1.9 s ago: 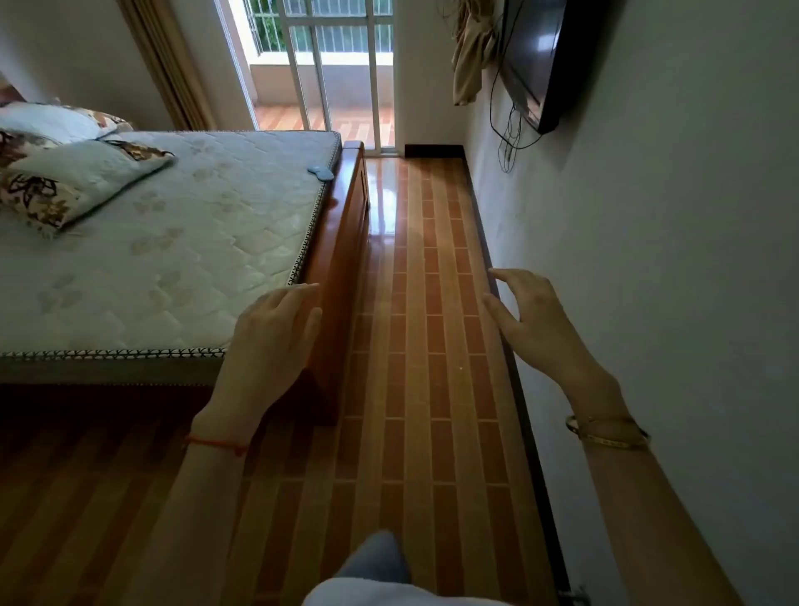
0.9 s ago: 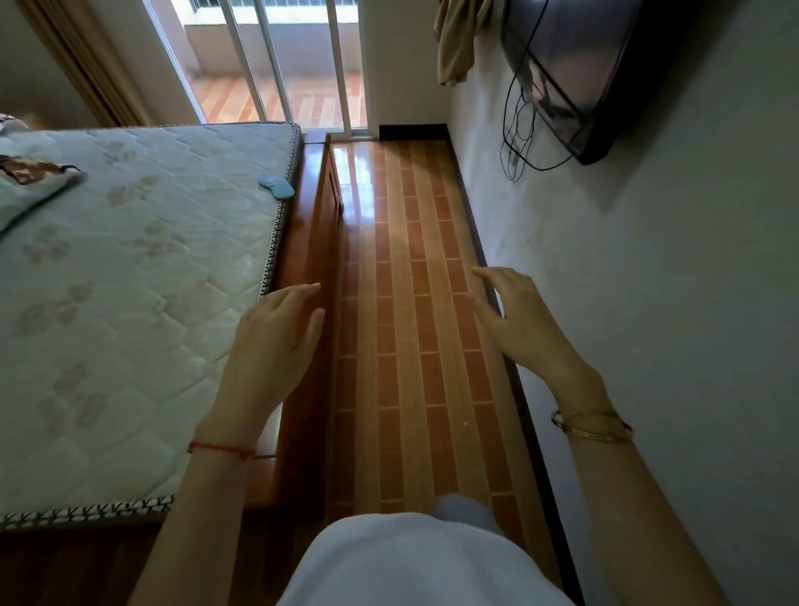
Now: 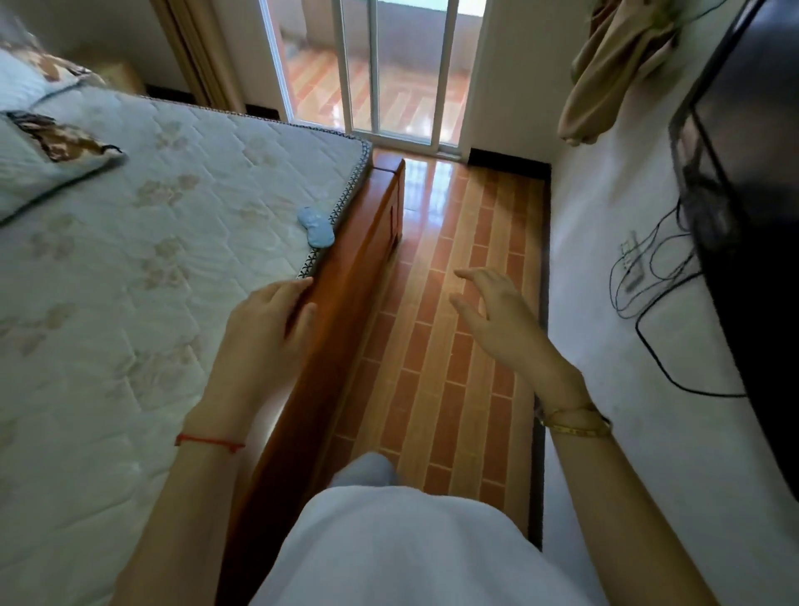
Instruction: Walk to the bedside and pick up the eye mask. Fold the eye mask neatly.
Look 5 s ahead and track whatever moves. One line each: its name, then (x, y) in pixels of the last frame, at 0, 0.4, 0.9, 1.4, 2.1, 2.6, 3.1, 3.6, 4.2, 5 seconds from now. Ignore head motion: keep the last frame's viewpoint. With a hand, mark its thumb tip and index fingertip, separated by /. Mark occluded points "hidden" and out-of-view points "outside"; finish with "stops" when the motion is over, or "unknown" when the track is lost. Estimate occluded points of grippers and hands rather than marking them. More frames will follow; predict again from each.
light blue eye mask with black lining: (316, 227) (316, 227) (316, 227) (316, 227) (316, 227) (316, 227) (316, 226) (284, 223) (268, 248) (265, 247)
left hand: (309, 308)/(309, 281) (302, 219)/(297, 204) (278, 129)/(272, 122) (276, 140)/(267, 136) (289, 178)/(283, 178) (306, 224)/(301, 222) (326, 238)/(307, 225) (281, 224)/(277, 226) (260, 260)/(257, 267) (257, 242)/(258, 247)
right hand: (453, 293)/(455, 269) (401, 201)/(400, 189) (349, 119)/(347, 114) (334, 130)/(329, 128) (328, 173)/(327, 178) (325, 212)/(328, 215) (324, 224)/(326, 225) (294, 203)/(290, 206) (279, 236)/(272, 237) (270, 246)/(265, 255)

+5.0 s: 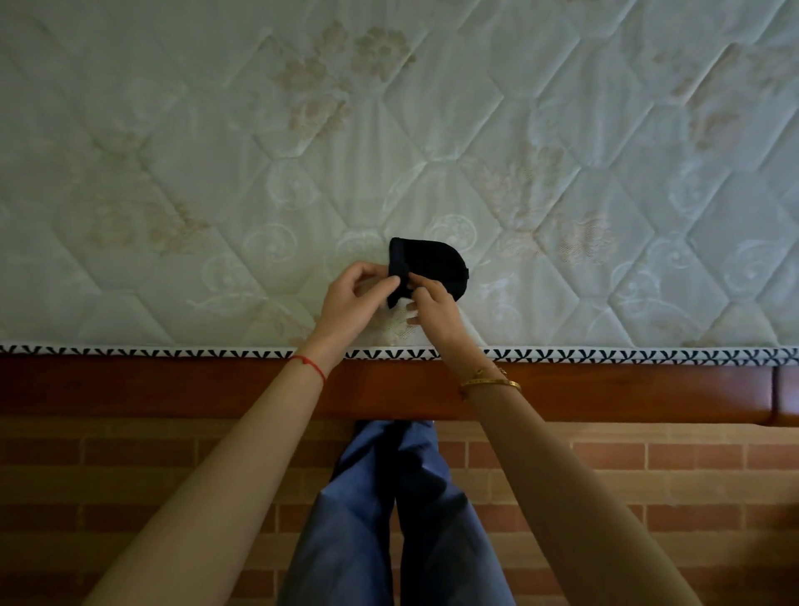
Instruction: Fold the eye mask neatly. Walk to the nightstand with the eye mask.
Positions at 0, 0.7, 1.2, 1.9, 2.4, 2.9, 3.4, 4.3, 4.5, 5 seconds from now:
light blue eye mask with black lining: (424, 266) (434, 269) (431, 271) (434, 271) (439, 287) (470, 339) (564, 479) outside outside outside
left hand: (395, 278)/(392, 276) (412, 288)/(414, 250) (417, 290)/(414, 243) (418, 296)/(403, 248) (420, 315)/(410, 282) (447, 405)/(437, 334) outside/(533, 482) outside outside outside
right hand: (418, 288)/(405, 277) (465, 266)/(464, 259) (465, 272)/(457, 240) (459, 295)/(466, 268) (471, 301)/(473, 287) (523, 365)/(519, 335) (661, 570)/(636, 497) outside outside outside

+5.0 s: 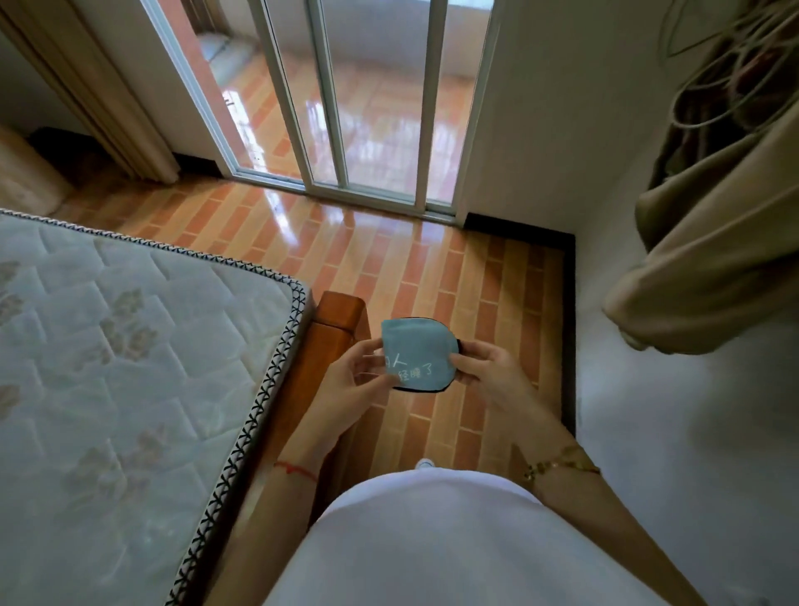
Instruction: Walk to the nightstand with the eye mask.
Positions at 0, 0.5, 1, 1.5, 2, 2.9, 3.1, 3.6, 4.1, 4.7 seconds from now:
light blue eye mask with black lining: (419, 354) (459, 253) (447, 146) (409, 100) (366, 48) (302, 36) (275, 31) (178, 7) outside outside
left hand: (403, 376)/(393, 341) (445, 267)/(437, 243) (435, 156)/(428, 138) (398, 108)/(389, 99) (363, 57)/(346, 55) (308, 31)/(285, 52) (280, 32)/(259, 48) (179, 6)/(157, 20) outside/(97, 10) outside
right hand: (449, 356)/(444, 345) (482, 259)/(480, 246) (468, 146)/(465, 143) (426, 99)/(422, 96) (379, 42)/(373, 38) (313, 28)/(305, 35) (286, 23)/(279, 26) outside/(183, 4) outside outside

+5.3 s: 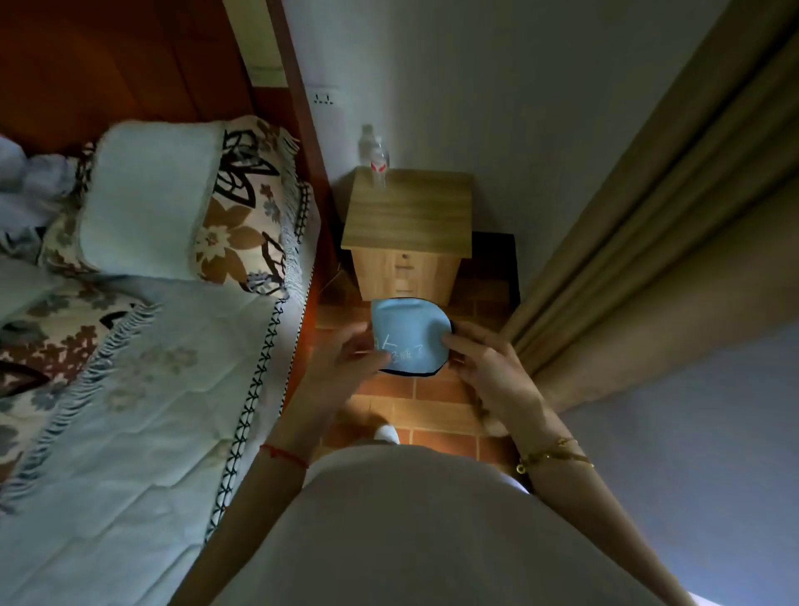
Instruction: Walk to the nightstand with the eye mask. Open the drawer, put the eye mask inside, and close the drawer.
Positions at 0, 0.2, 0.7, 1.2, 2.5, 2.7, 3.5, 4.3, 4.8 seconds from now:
light blue eye mask with black lining: (411, 335) (402, 278) (415, 196) (415, 214) (411, 287) (416, 286) (417, 289) (412, 294) (409, 297)
light wooden drawer with keyhole and metal handle: (404, 266) (404, 266) (404, 266) (404, 266) (404, 266) (404, 266) (402, 266) (395, 298) (397, 300)
left hand: (389, 357)/(386, 329) (383, 291)/(380, 270) (399, 203)/(395, 188) (402, 219)/(400, 210) (401, 291)/(399, 280) (397, 275)/(399, 275) (398, 270)/(403, 272) (397, 306)/(400, 306) (390, 301)/(396, 305)
right hand: (440, 336)/(436, 326) (430, 279)/(425, 269) (438, 193)/(433, 187) (431, 213)/(430, 206) (421, 288)/(419, 285) (424, 287)/(424, 283) (425, 291)/(426, 287) (422, 296)/(421, 292) (419, 298)/(417, 294)

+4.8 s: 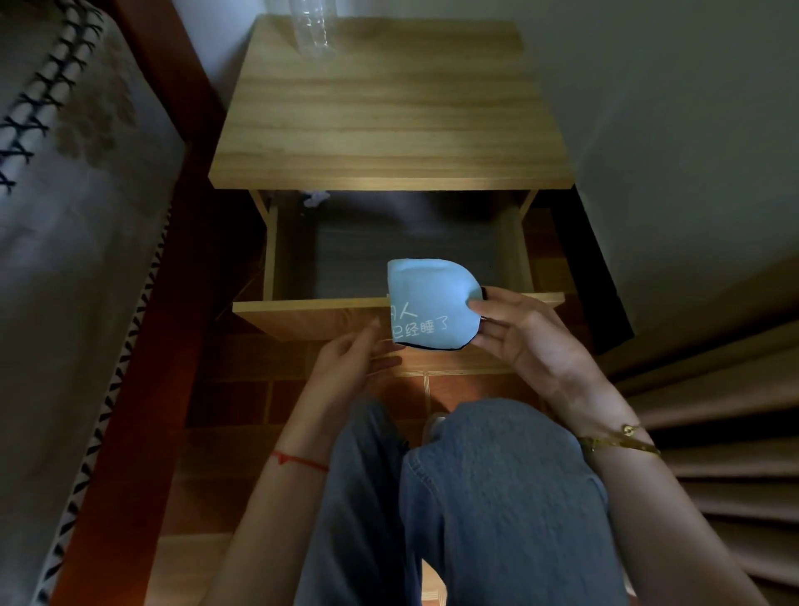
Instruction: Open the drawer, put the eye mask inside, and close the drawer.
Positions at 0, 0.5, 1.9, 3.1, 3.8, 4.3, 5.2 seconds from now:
light blue eye mask with black lining: (433, 304) (415, 241) (402, 257) (410, 259) (410, 259) (410, 259) hidden
light wooden drawer with keyhole and metal handle: (381, 317) (381, 317) (381, 317) (381, 317) (403, 319) (404, 297) (398, 227)
left hand: (379, 321)/(394, 331) (389, 263)/(381, 245) (374, 257)/(370, 257) (378, 328)/(380, 321) (364, 326)/(373, 316) (360, 298)/(375, 293) (365, 225)/(372, 223)
right hand: (470, 305)/(456, 293) (447, 247)/(445, 241) (430, 259)/(436, 252) (452, 319)/(444, 316) (447, 323)/(438, 311) (445, 300)/(442, 284) (425, 240)/(432, 214)

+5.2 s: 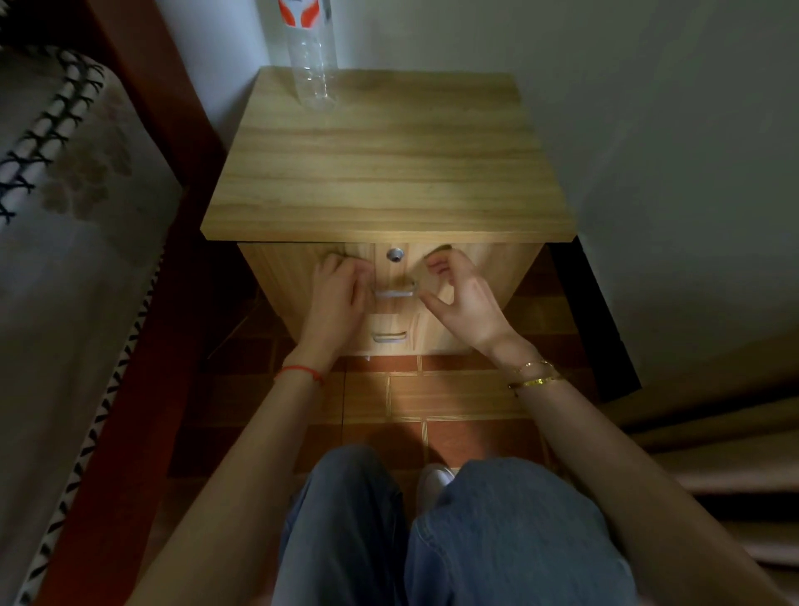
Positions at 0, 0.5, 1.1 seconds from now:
left hand: (360, 276)/(367, 273) (360, 275)/(366, 269) (351, 292)/(353, 266)

